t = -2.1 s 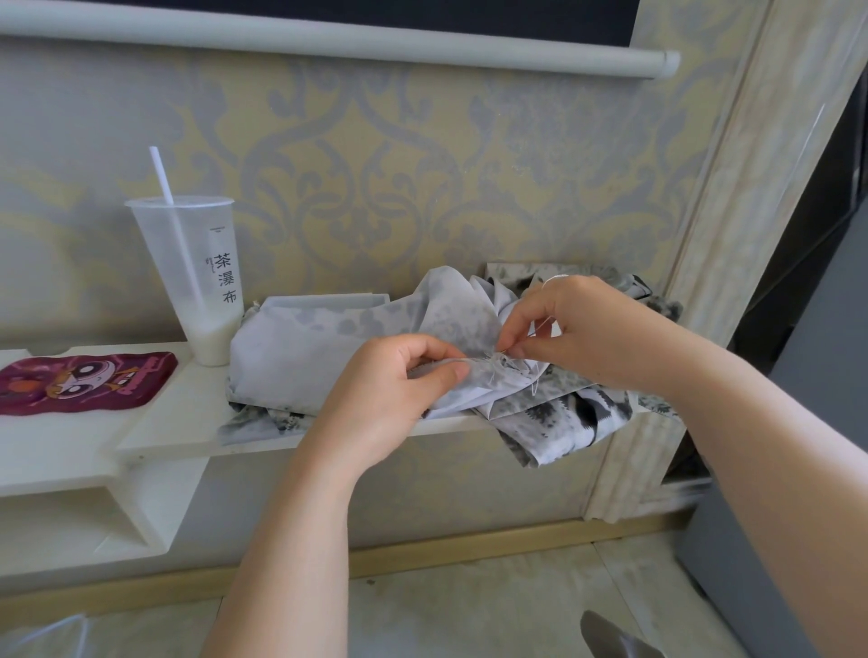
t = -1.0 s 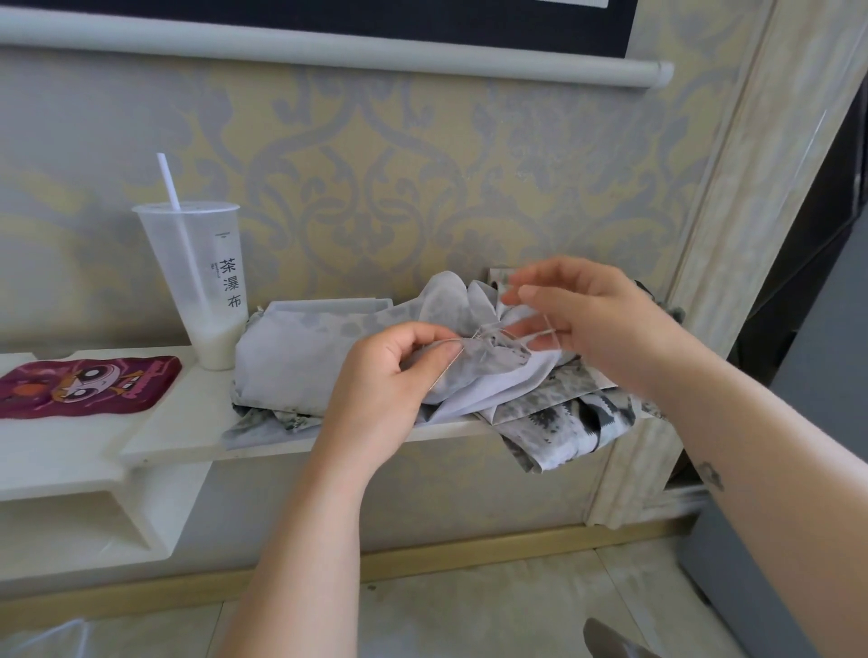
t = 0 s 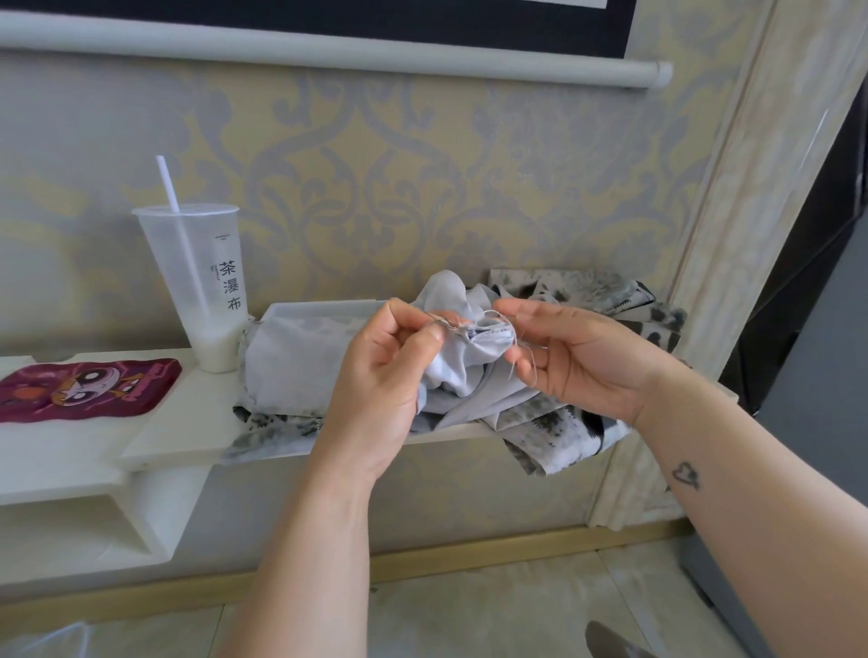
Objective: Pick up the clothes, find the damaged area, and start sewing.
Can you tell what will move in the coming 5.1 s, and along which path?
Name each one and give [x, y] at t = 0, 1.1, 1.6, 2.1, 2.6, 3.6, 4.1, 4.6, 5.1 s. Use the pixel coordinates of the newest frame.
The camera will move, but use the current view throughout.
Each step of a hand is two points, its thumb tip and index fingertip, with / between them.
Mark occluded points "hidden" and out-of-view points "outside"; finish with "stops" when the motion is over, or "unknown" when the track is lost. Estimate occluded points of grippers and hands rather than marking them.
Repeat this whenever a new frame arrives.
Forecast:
left hand: [444, 325]/[440, 338] [424, 323]/[430, 333] [442, 324]/[449, 341] [426, 332]/[436, 340] [432, 334]/[438, 343] [441, 338]/[448, 344] stops
right hand: [511, 317]/[489, 306] [537, 302]/[504, 285] [454, 305]/[460, 314] [462, 360]/[456, 364] [473, 355]/[492, 350] [445, 359]/[458, 361] [471, 312]/[477, 329] [456, 410]/[470, 409] [442, 365]/[452, 377]

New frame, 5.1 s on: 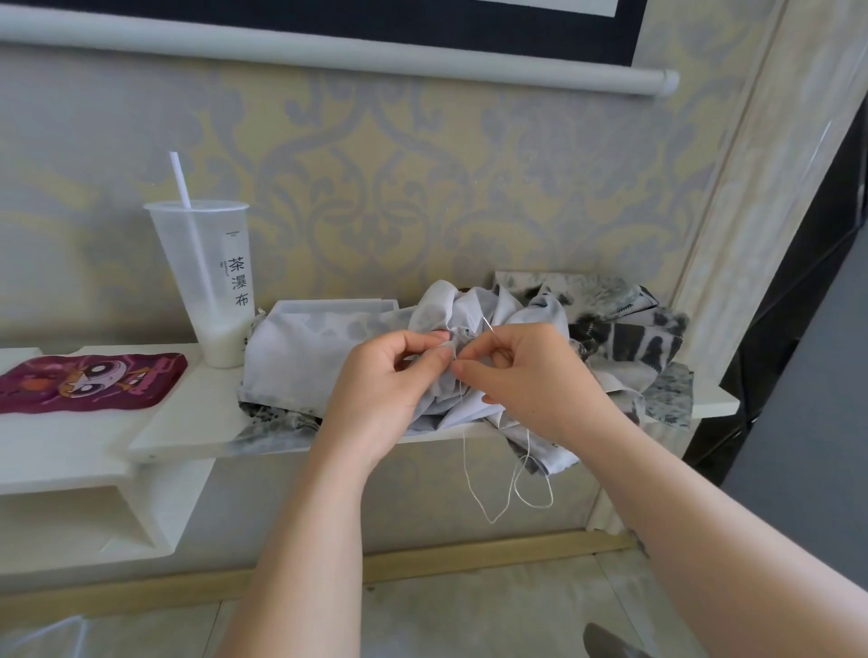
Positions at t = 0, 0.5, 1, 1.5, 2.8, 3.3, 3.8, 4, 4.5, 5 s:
sewing needle with white thread: [452, 337] [455, 340] [451, 356] [462, 359] [475, 343] [474, 352] [472, 348] [469, 341] [465, 347] [467, 321]
left hand: [447, 343]/[454, 346] [446, 343]/[455, 345] [446, 336]/[454, 343] [450, 338]/[458, 340] [451, 338]/[460, 344] [451, 335]/[461, 340] [454, 337]/[462, 341] [462, 340]/[469, 345] [458, 327]/[461, 331] [461, 329]/[470, 328]
right hand: [449, 364]/[459, 376] [472, 351]/[474, 341] [482, 336]/[484, 353] [485, 331]/[489, 340] [480, 353]/[475, 355] [487, 360]/[473, 358] [486, 352]/[475, 356] [476, 345]/[474, 352] [471, 367]/[456, 359] [460, 344]/[475, 324]

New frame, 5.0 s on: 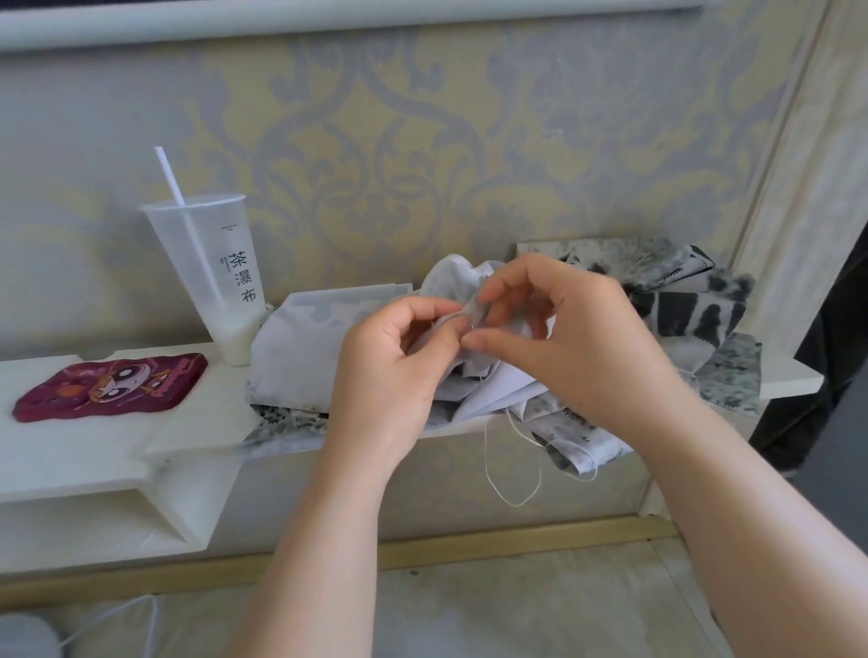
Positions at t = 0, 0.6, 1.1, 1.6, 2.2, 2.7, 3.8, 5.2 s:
sewing needle with white thread: [469, 304] [538, 221] [503, 253] [509, 248] [522, 173] [458, 310] [509, 344] [478, 342]
left hand: [466, 313]/[474, 312] [482, 330]/[488, 332] [477, 343]/[486, 346] [475, 346]/[483, 346] [476, 346]/[482, 347] [476, 340]/[488, 346] [482, 365]/[485, 365] [475, 352]/[480, 357]
right hand: [462, 331]/[479, 307] [516, 225]/[506, 252] [520, 269]/[526, 294] [510, 257]/[520, 289] [529, 180]/[521, 208] [484, 315]/[487, 327] [527, 321]/[507, 335] [491, 332]/[470, 335]

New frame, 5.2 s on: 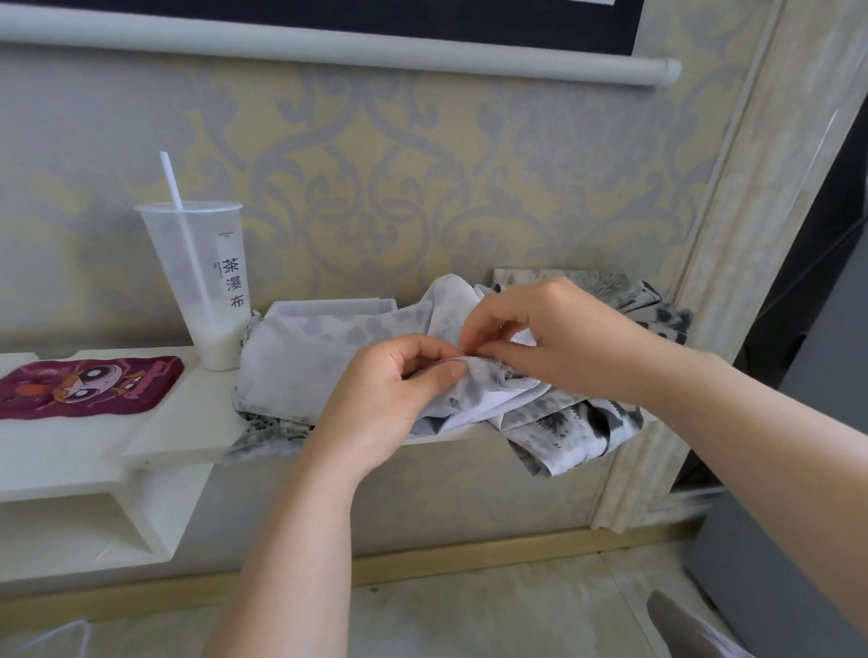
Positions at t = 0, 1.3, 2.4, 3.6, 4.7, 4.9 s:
sewing needle with white thread: [468, 355] [449, 349] [440, 344] [439, 351] [447, 371] [451, 368]
left hand: [464, 364]/[470, 368] [445, 352]/[450, 350] [437, 342]/[442, 345] [432, 342]/[439, 343] [437, 353]/[439, 342] [442, 348]/[451, 350]
right hand: [479, 347]/[461, 348] [445, 372]/[461, 372] [448, 346]/[461, 362] [442, 377]/[455, 390] [468, 330]/[476, 344] [471, 333]/[482, 348]

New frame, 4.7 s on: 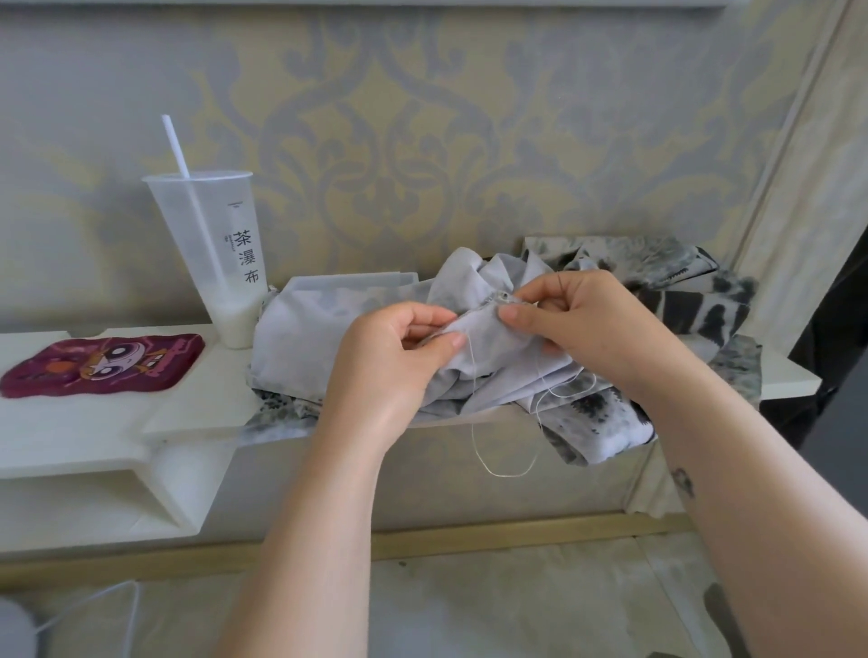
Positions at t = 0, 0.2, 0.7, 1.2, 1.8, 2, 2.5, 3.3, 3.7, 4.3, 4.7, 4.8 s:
sewing needle with white thread: [471, 349] [476, 345] [469, 352] [471, 332] [472, 331] [472, 332] [467, 329] [461, 285] [519, 217] [521, 219] [540, 154] [501, 211]
left hand: [460, 329]/[462, 316] [465, 324]/[476, 325] [459, 322]/[466, 328] [455, 320]/[460, 319] [455, 320]/[460, 320] [455, 321]/[463, 320] [452, 309]/[463, 310] [457, 307]/[471, 310] [461, 319]/[473, 321] stops
right hand: [495, 303]/[504, 319] [499, 306]/[511, 323] [489, 298]/[443, 295] [492, 336]/[483, 345] [489, 334]/[483, 346] [485, 335]/[481, 347] [475, 333]/[469, 336] [485, 278]/[485, 290] [500, 227]/[495, 251] [514, 216]/[529, 237] [542, 162]/[534, 195] [511, 209]/[514, 243]

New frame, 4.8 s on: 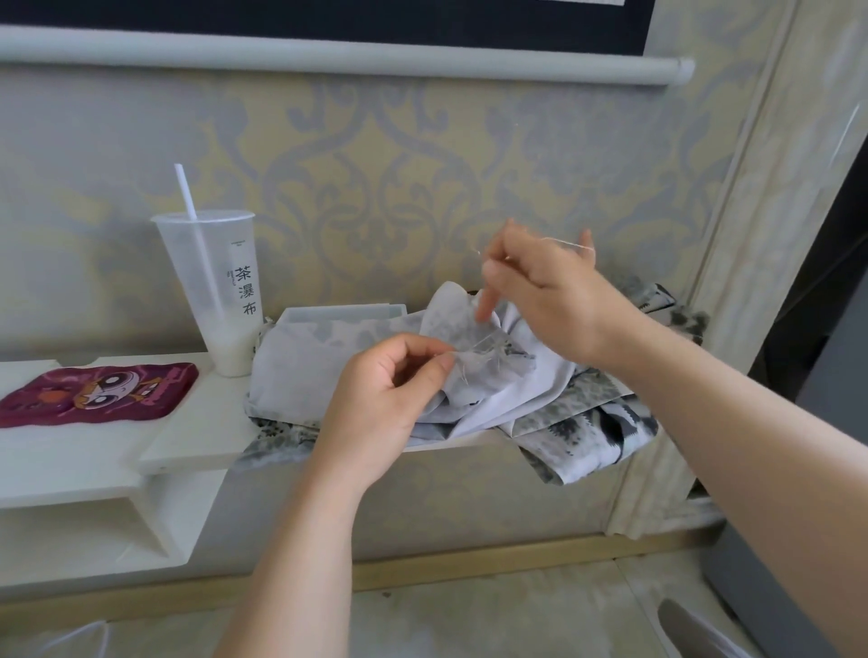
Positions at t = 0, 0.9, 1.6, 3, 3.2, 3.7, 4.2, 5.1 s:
sewing needle with white thread: [483, 258] [511, 245] [509, 323] [498, 346] [495, 362] [490, 376] [488, 376] [475, 370]
left hand: [450, 354]/[458, 356] [449, 355]/[459, 359] [488, 388]/[489, 383] [483, 380]/[488, 386] [478, 378]/[484, 386] [471, 379]/[479, 389] [471, 380]/[479, 390] [468, 373]/[478, 385]
right hand: [492, 256]/[494, 285] [515, 228]/[510, 256] [508, 322]/[509, 334] [500, 350]/[506, 361] [501, 359]/[492, 364] [497, 363]/[484, 372] [495, 369]/[480, 377] [495, 362]/[477, 363]

